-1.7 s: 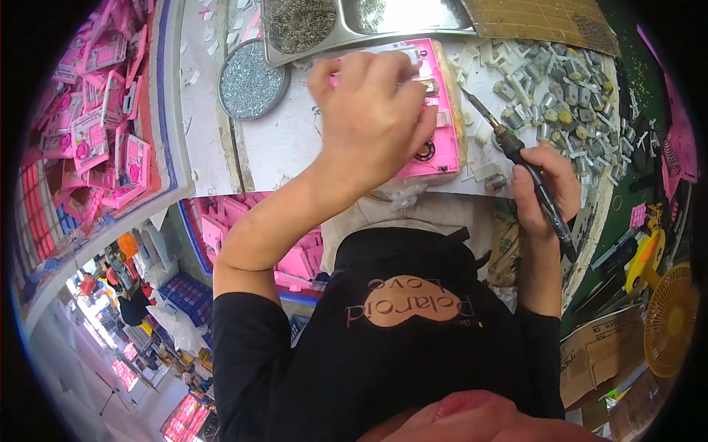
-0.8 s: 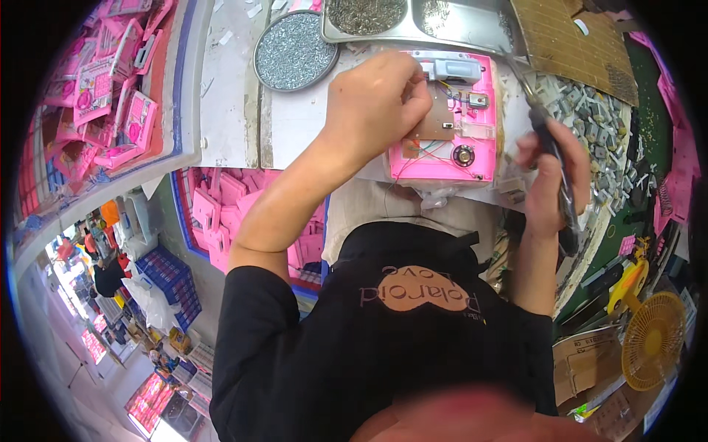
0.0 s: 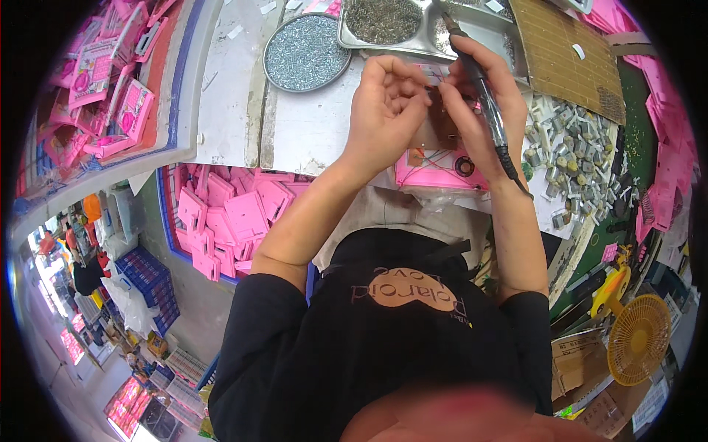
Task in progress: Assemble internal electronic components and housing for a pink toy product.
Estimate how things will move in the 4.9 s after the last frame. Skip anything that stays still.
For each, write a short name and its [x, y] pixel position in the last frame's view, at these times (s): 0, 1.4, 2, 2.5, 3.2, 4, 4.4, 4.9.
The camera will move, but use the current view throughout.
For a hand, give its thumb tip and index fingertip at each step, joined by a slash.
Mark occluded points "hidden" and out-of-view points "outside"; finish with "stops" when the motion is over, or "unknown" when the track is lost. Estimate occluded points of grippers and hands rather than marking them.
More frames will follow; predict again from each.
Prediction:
black soldering iron: [479, 86] [488, 109] [545, 151] [512, 159] stops
left hand: [425, 100]/[415, 71] [449, 95]/[439, 90] stops
right hand: [449, 85]/[458, 41] [467, 114]/[476, 82] [532, 155]/[545, 132] [504, 159]/[507, 142] [499, 158]/[501, 139] [505, 156]/[502, 137] stops

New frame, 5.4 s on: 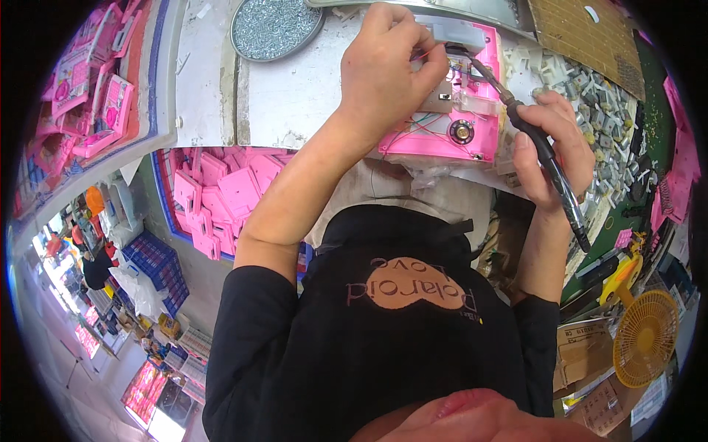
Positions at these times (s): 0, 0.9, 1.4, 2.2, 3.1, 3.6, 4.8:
black soldering iron: [531, 133] [585, 154] [562, 187] [536, 175] [547, 183] [542, 181] [667, 251]
left hand: [433, 48]/[423, 48] [468, 102]/[473, 93] [460, 112]/[463, 104] [457, 117]/[456, 109] [457, 119]/[460, 112] [456, 119]/[461, 113] [444, 117]/[448, 108]
right hand: [521, 127]/[525, 107] [572, 157]/[589, 135] [552, 191]/[555, 161] [527, 178]/[526, 154] [537, 188]/[538, 162] [533, 185]/[532, 159] [666, 225]/[668, 224]

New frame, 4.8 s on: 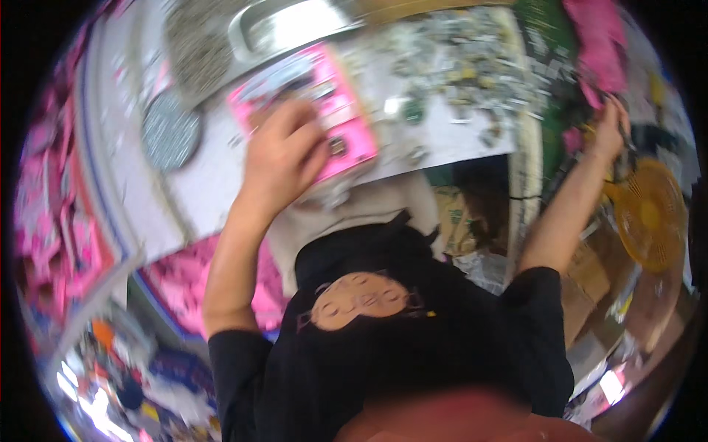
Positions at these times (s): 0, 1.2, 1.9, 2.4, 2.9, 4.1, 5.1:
pink plastic back cover: hidden hidden hidden outside outside [306, 114] [307, 120]
left hand: [325, 141]/[322, 133] [324, 117]/[329, 93] [312, 95]/[312, 84] [321, 78]/[317, 49] [253, 36]/[293, 30] [309, 157]/[248, 112] [210, 100]/[208, 102]
right hand: [609, 104]/[611, 102] [349, 83]/[363, 76] outside outside/[583, 3] [525, 28]/outside [372, 134]/[366, 84] [206, 93]/[196, 85]

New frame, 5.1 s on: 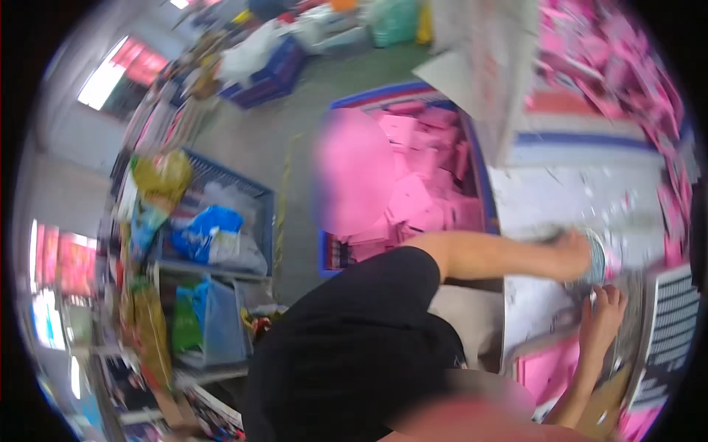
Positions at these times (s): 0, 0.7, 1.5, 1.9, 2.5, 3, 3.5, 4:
left hand: [572, 267]/[570, 262] [580, 262]/[578, 260] [560, 323]/[560, 318] [575, 335]/[573, 324] [581, 326]/[577, 311] [551, 285]/[544, 279] [538, 397]/[544, 392] [546, 373]/[555, 367]
right hand: [590, 299]/[597, 290] [614, 295]/[616, 289] [585, 375]/[587, 373] [586, 374]/[588, 372] [593, 378]/[597, 375] [576, 261]/[577, 264] [612, 311]/[615, 312] [554, 390]/[558, 391]

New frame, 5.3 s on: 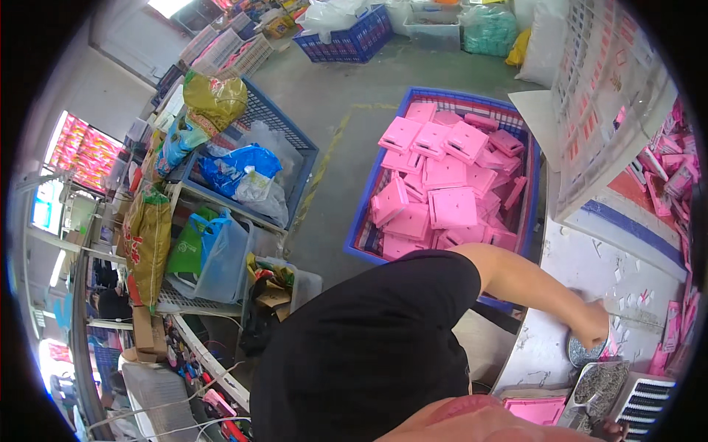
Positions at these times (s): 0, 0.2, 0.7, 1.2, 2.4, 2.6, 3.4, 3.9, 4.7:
gray electric screwdriver: [608, 430] hidden hidden hidden outside outside outside outside outside
left hand: [586, 353]/[584, 347] [548, 411]/[548, 404] [515, 441]/[517, 433] outside/[511, 435] [508, 425]/[514, 423] [510, 424]/[517, 428] [507, 423]/[513, 424] [505, 425]/[512, 429] [533, 406]/[540, 406]
right hand: outside/[622, 433] outside outside outside outside outside outside outside outside

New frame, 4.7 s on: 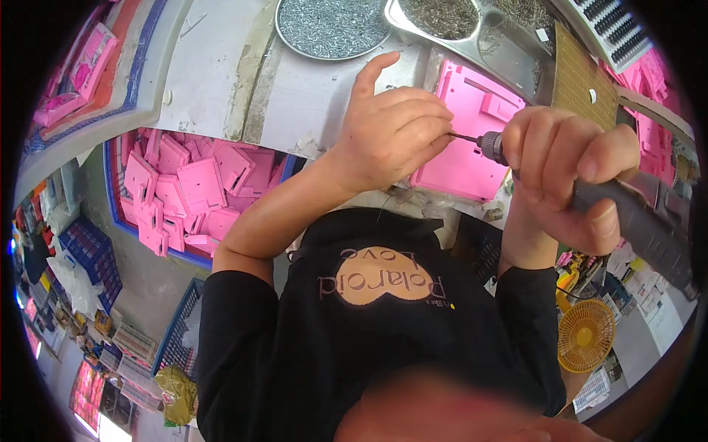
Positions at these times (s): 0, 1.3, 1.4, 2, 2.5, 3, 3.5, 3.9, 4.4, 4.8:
gray electric screwdriver: [606, 199] [582, 114] [593, 120] [590, 208] [572, 210] [564, 200] [569, 263] [571, 255] [559, 189] [545, 203]
left hand: [444, 136]/[448, 128] [372, 44]/[363, 38] [396, 74]/[387, 65] [420, 130]/[416, 122] [409, 160]/[412, 151] [407, 146]/[407, 138] [407, 155]/[415, 151] [417, 154]/[425, 153] [346, 2]/outside [409, 146]/[410, 139]
right hand: [606, 235]/[591, 177] [522, 76]/[515, 79] [557, 97]/[531, 66] [608, 230]/[583, 169] [538, 199]/[497, 152] [528, 185]/[500, 146] [578, 293]/[560, 244] [584, 263]/[563, 224] [498, 164]/[487, 148] [469, 184]/[466, 150]

